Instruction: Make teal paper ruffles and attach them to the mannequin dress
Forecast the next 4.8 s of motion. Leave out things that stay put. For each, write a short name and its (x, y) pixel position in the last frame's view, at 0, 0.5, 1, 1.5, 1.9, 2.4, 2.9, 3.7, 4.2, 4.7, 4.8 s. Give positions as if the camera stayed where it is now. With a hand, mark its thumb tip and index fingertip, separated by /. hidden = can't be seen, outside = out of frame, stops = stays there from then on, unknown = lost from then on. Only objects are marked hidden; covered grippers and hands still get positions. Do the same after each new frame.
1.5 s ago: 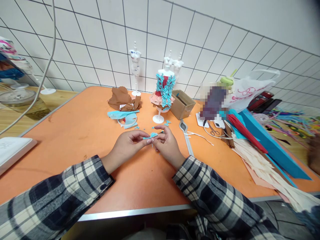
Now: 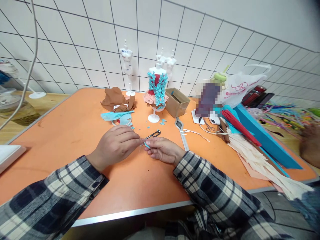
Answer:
small teal paper ruffle piece: (146, 145) (145, 141) (145, 140) (144, 141) (141, 148) (149, 136) (149, 136) (144, 134) (140, 135) (142, 138) (142, 139)
left hand: (139, 143)/(145, 143) (139, 143)/(143, 142) (141, 142)/(142, 142) (146, 144)/(144, 146) (143, 146)/(143, 147) (143, 138)/(143, 139) (145, 139)/(145, 141) (143, 135)/(142, 141) (138, 137)/(138, 140) (141, 138)/(140, 142) (141, 139)/(140, 142)
right hand: (145, 143)/(145, 143) (145, 142)/(144, 140) (145, 142)/(145, 141) (147, 143)/(144, 144) (149, 145)/(143, 148) (143, 140)/(143, 141) (144, 140)/(147, 138) (152, 139)/(148, 136) (157, 136)/(155, 132) (148, 142)/(149, 136) (149, 142)/(150, 137)

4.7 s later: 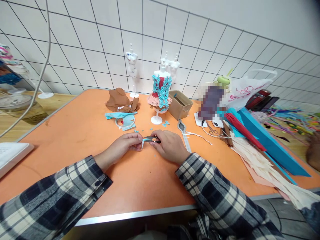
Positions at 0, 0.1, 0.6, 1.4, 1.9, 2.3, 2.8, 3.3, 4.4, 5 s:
black thread snips: (151, 139) (152, 140) (154, 139) (154, 142) (155, 142) (155, 142) (160, 135) (158, 133) (157, 142) (157, 142)
right hand: (151, 143)/(152, 137) (152, 144)/(153, 138) (152, 143)/(153, 138) (152, 145)/(152, 141) (152, 145)/(153, 141) (151, 145)/(153, 141) (154, 138)/(155, 130) (157, 135)/(155, 130) (151, 143)/(152, 143) (150, 143)/(152, 143)

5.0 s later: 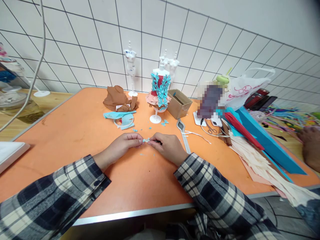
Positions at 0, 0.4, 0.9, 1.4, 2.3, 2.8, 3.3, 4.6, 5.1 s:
black thread snips: (156, 141) (155, 139) (154, 136) (156, 135) (155, 140) (149, 137) hidden (157, 136) (154, 135)
left hand: (144, 142)/(143, 144) (146, 142)/(144, 144) (147, 143)/(147, 147) (144, 144)/(145, 146) (147, 147)/(149, 147) (145, 136)/(144, 140) (146, 139)/(145, 144) (147, 138)/(146, 137) (147, 139)/(146, 142)

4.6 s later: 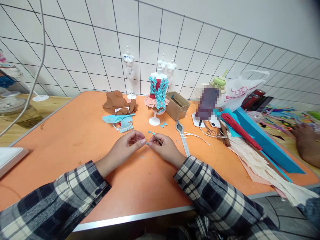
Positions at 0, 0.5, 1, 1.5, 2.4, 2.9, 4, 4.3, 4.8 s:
black thread snips: (156, 138) (153, 138) (155, 142) (147, 140) hidden hidden (155, 143) (157, 140) hidden
small teal paper ruffle piece: (147, 143) (141, 142) (142, 139) (143, 135) (146, 139) (146, 140) (143, 136) (147, 141) (148, 139)
left hand: (146, 141)/(145, 140) (146, 142)/(145, 145) (146, 146)/(147, 150) (144, 137)/(143, 142) (145, 140)/(145, 145) (146, 142)/(146, 146) (143, 137)/(148, 138) (146, 141)/(147, 136) (144, 138)/(143, 137)
right hand: (149, 144)/(151, 145) (148, 143)/(149, 144) (148, 143)/(150, 145) (148, 143)/(148, 146) (147, 143)/(148, 147) (147, 144)/(149, 147) (152, 146)/(154, 142) (151, 141)/(150, 137) (152, 139)/(151, 140)

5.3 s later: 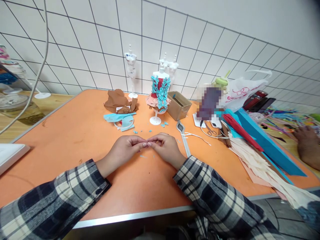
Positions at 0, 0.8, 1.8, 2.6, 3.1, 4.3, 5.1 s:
small teal paper ruffle piece: (147, 143) (148, 142) (148, 142) (146, 137) (146, 140) (145, 141) (148, 143)

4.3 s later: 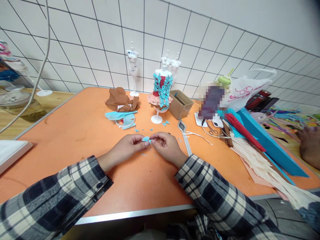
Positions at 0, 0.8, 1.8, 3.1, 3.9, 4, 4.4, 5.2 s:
small teal paper ruffle piece: (146, 139) (149, 141) (168, 122) stops
left hand: (152, 143)/(147, 148) (153, 145)/(151, 146) (148, 139)/(149, 140) (143, 139)/(141, 127) (131, 125)/(134, 120) (132, 125)/(134, 119) (147, 158)/(146, 160) (148, 138)/(150, 138)
right hand: (153, 142)/(150, 139) (150, 142)/(151, 143) (171, 121)/(172, 120) (156, 137)/(152, 136) (162, 137)/(157, 136) (161, 139)/(156, 136) (153, 155)/(149, 149) (150, 139)/(147, 139)

